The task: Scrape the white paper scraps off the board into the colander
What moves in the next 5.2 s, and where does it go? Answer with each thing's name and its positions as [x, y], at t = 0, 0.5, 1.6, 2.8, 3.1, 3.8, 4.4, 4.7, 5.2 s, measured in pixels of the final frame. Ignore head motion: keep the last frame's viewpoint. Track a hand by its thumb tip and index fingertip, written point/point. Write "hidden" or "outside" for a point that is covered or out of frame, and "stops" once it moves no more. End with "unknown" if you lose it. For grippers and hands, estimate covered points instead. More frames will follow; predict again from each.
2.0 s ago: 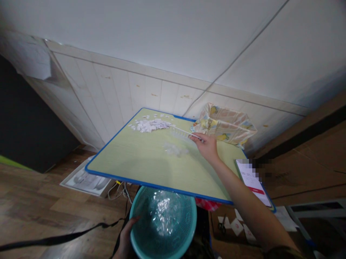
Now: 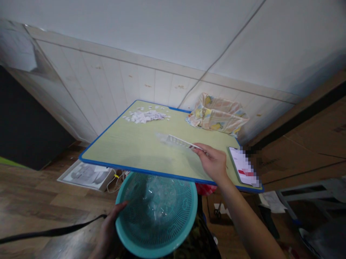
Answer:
white slotted plastic scraper: [182, 145] [200, 150] [200, 163] [192, 166] [190, 168] [197, 154] [184, 146] [173, 151] [170, 157]
left hand: [129, 203]/[132, 200] [133, 204]/[135, 204] [134, 202]/[136, 203] [129, 200]/[134, 202] [127, 202]/[131, 204] [125, 200]/[131, 202] [121, 200]/[122, 205] [120, 199]/[124, 200] [119, 199]/[122, 201]
right hand: [196, 149]/[193, 146] [211, 153]/[209, 151] [211, 154]/[212, 150] [202, 154]/[203, 150] [200, 156]/[201, 151] [209, 147]/[211, 143] [196, 138]/[197, 135] [182, 140]/[182, 137] [178, 148]/[178, 143]

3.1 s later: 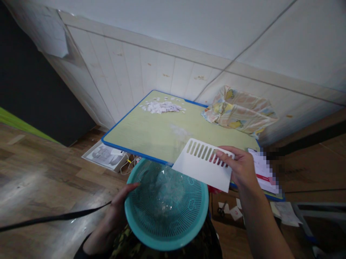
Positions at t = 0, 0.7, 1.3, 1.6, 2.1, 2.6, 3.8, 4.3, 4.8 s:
white slotted plastic scraper: [203, 164] [212, 150] [199, 140] [187, 145] [184, 150] [192, 147] [193, 145] [196, 138] [206, 138]
teal plastic colander: [167, 202] [165, 201] [163, 200] stops
left hand: [140, 185]/[143, 188] [138, 184]/[144, 186] [135, 183]/[136, 187] [134, 181]/[138, 184] [133, 182]/[137, 184] [133, 181]/[137, 183] [134, 182]/[141, 179] [136, 182]/[142, 176] [135, 183]/[138, 183]
right hand: [217, 153]/[217, 148] [227, 145]/[230, 140] [213, 134]/[214, 131] [198, 134]/[198, 131] [194, 141]/[194, 137] [206, 138]/[206, 133] [204, 135]/[205, 132] [207, 128]/[207, 126] [216, 130]/[217, 125]

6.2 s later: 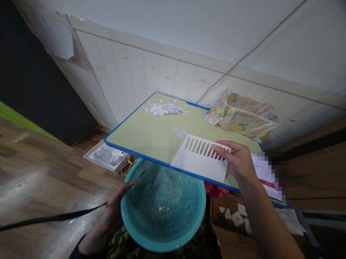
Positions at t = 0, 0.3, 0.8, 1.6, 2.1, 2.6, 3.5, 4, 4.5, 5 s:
white slotted plastic scraper: [202, 158] [197, 153] [207, 145] [191, 153] [191, 142] [190, 138] [201, 144] [193, 154] [192, 142] [185, 148]
teal plastic colander: [163, 203] [160, 200] [160, 199] [158, 197] [157, 197] [157, 196] [158, 196] [158, 194] [155, 192] [154, 192]
left hand: [136, 184]/[142, 186] [133, 183]/[140, 185] [134, 182]/[136, 184] [131, 182]/[135, 182] [131, 181]/[133, 183] [131, 181]/[136, 181] [130, 181]/[134, 183] [129, 181]/[135, 182] [127, 179]/[135, 178] [127, 179]/[135, 178]
right hand: [214, 149]/[215, 143] [209, 145]/[210, 140] [219, 138]/[222, 133] [203, 143]/[203, 138] [202, 133]/[203, 130] [201, 130]/[202, 126] [211, 137]/[213, 133] [202, 145]/[204, 139] [202, 136]/[205, 132] [195, 139]/[196, 135]

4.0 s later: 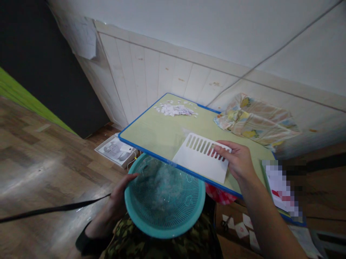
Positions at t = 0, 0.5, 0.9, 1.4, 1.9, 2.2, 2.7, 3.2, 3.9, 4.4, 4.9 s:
white slotted plastic scraper: [203, 156] [202, 145] [195, 150] [195, 152] [230, 139] [221, 140] [205, 123] [197, 123] [197, 123] [193, 125] [188, 129]
teal plastic colander: [165, 193] [162, 191] [161, 190] [161, 190] [162, 197] [166, 198] [171, 200] [176, 200] [178, 202] stops
left hand: [138, 177]/[144, 178] [136, 175]/[144, 174] [136, 175]/[144, 174] [135, 176]/[144, 173] [141, 178]/[146, 174] [147, 180]/[150, 176] [154, 182]/[155, 179] [156, 180]/[159, 178] [155, 181]/[156, 182] stops
right hand: [213, 148]/[214, 143] [214, 139]/[216, 135] [206, 142]/[207, 138] [207, 145]/[207, 140] [243, 131]/[244, 129] [235, 133]/[234, 131] [215, 116]/[213, 113] [207, 117]/[206, 114] [204, 124]/[204, 127] [199, 127]/[198, 129] [195, 132]/[195, 133]

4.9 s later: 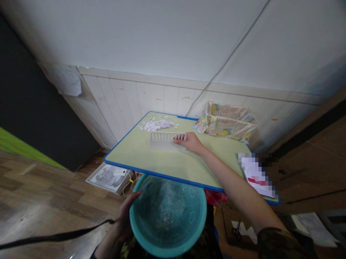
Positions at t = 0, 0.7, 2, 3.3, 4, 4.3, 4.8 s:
white slotted plastic scraper: [167, 140] [170, 140] [191, 135] [195, 162] [195, 178] [195, 158] [182, 156]
teal plastic colander: [168, 212] [167, 212] [167, 211] [165, 209] [166, 206] [165, 206] [160, 203]
right hand: [173, 142]/[175, 143] [177, 140]/[178, 141] [199, 135]/[197, 132] [202, 165]/[200, 165] [202, 181]/[200, 180] [201, 162]/[200, 162] [188, 158]/[187, 158]

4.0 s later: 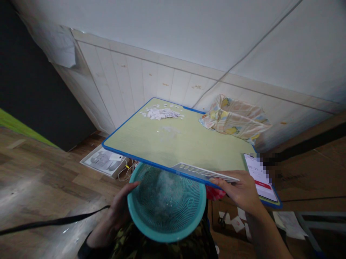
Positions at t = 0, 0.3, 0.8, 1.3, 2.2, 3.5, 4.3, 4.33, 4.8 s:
white slotted plastic scraper: [203, 175] [203, 154] [189, 150] [189, 149] [193, 162] [196, 146] [188, 157] [188, 157] [189, 162]
teal plastic colander: [167, 199] [166, 199] [161, 195] stops
left hand: [141, 185]/[145, 186] [141, 184]/[146, 184] [136, 183]/[142, 183] [136, 182]/[144, 181] [136, 182]/[143, 184] [135, 182]/[140, 184] [134, 182]/[140, 183] [134, 182]/[139, 183] [133, 182]/[137, 185]
right hand: [211, 179]/[208, 178] [210, 159]/[208, 159] [196, 154]/[195, 152] [196, 153]/[195, 152] [200, 166]/[197, 165] [202, 148]/[202, 148] [195, 161]/[193, 160] [195, 162]/[193, 161] [197, 166]/[195, 167]

